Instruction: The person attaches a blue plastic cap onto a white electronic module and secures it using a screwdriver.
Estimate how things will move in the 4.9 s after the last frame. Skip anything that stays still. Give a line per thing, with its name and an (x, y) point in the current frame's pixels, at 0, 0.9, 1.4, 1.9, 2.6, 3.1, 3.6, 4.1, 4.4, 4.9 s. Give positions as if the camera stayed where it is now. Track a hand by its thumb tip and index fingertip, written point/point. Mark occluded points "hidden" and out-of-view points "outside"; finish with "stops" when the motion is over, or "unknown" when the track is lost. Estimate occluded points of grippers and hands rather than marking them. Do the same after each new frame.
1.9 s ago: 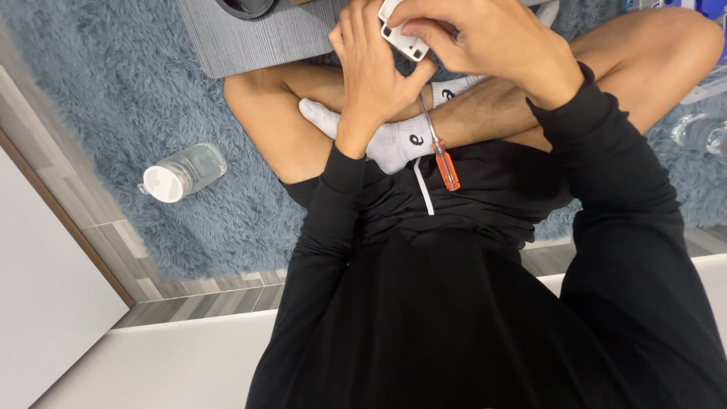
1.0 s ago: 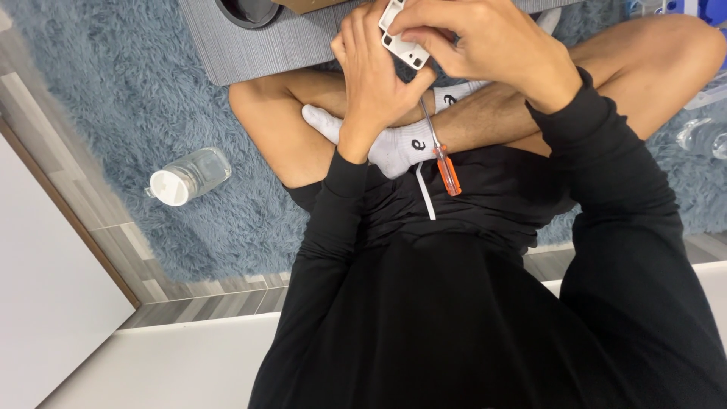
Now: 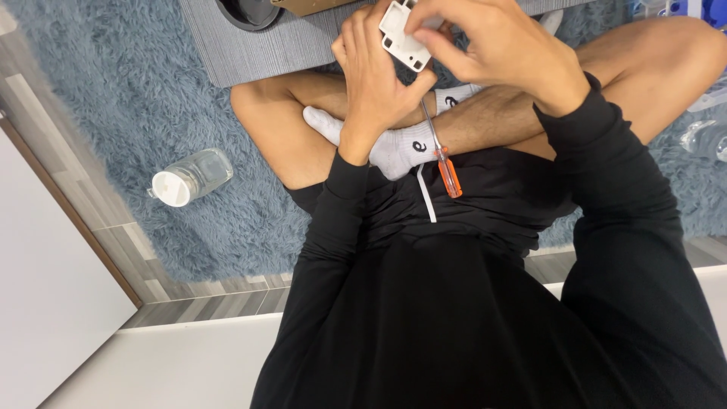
right hand: (421, 32)/(411, 32) (396, 30)/(386, 38) (395, 30)/(388, 39) (397, 40)/(388, 48) (400, 39)/(389, 44) (406, 37)/(395, 43) (406, 37)/(397, 45) (403, 38)/(396, 45) (402, 33)/(391, 36) (397, 42)/(391, 40)

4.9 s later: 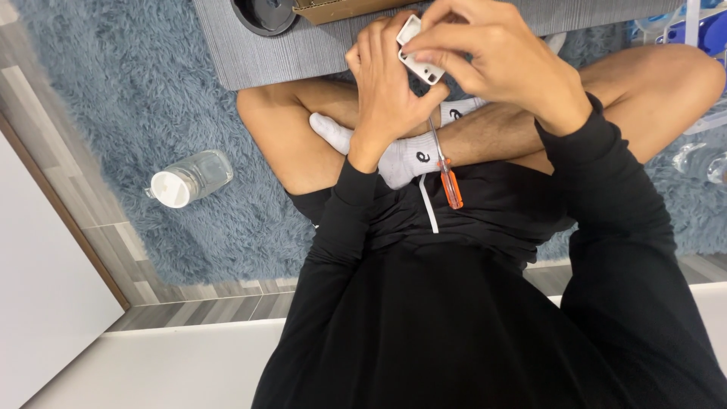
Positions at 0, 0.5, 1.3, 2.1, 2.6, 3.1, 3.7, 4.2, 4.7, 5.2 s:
right hand: (415, 50)/(409, 48) (410, 42)/(408, 50) (413, 42)/(410, 54) (414, 44)/(411, 53) (411, 44)/(410, 51) (415, 42)/(411, 51) (429, 55)/(424, 58) (427, 59)/(424, 61) stops

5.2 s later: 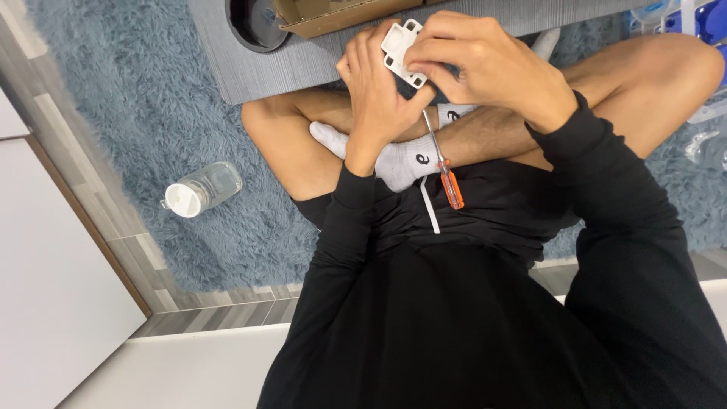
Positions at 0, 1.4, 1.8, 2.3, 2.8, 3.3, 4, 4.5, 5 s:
white square plastic housing: (407, 53) (408, 56) (408, 53) (414, 60) stops
small thin gray sheet piece: hidden hidden hidden (457, 31) (452, 23) (421, 32) stops
right hand: (414, 63)/(413, 66) (417, 64)/(415, 68) (416, 64)/(413, 69) (464, 20)/(456, 20) (459, 22)/(455, 14) (437, 26)/(426, 23) (436, 27)/(420, 21) stops

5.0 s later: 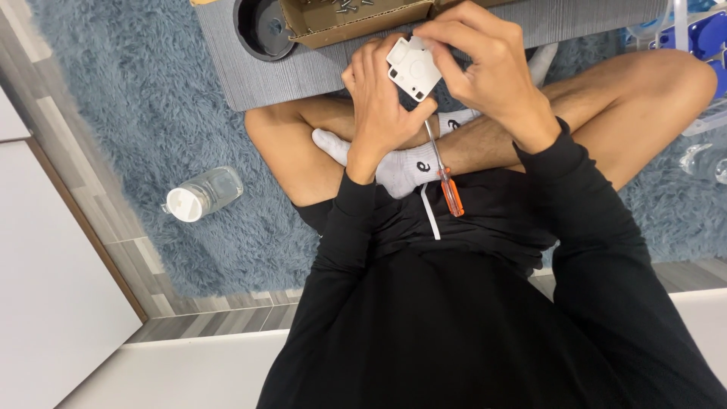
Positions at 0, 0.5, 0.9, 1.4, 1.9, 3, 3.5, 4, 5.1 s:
white square plastic housing: (415, 68) (413, 67) (416, 67) (426, 92) (426, 125) (409, 139) (426, 89) (429, 89) (442, 80)
small thin gray sheet piece: (418, 43) (419, 42) (445, 41) (481, 48) (490, 47) (479, 36) (498, 56) (457, 68) hidden
left hand: (432, 97)/(398, 38) (432, 94)/(398, 38) (429, 96)/(399, 41) (446, 117)/(409, 64) (397, 130)/(436, 89) (425, 174)/(413, 88) (456, 107)/(419, 65) (454, 111)/(420, 70) (452, 89)/(422, 56)
right hand: (429, 34)/(418, 30) (430, 35)/(420, 28) (458, 38)/(450, 34) (487, 53)/(480, 49) (475, 94)/(484, 72) (473, 60)/(485, 36) (507, 54)/(504, 45) (465, 66)/(466, 60) (444, 50)/(437, 52)

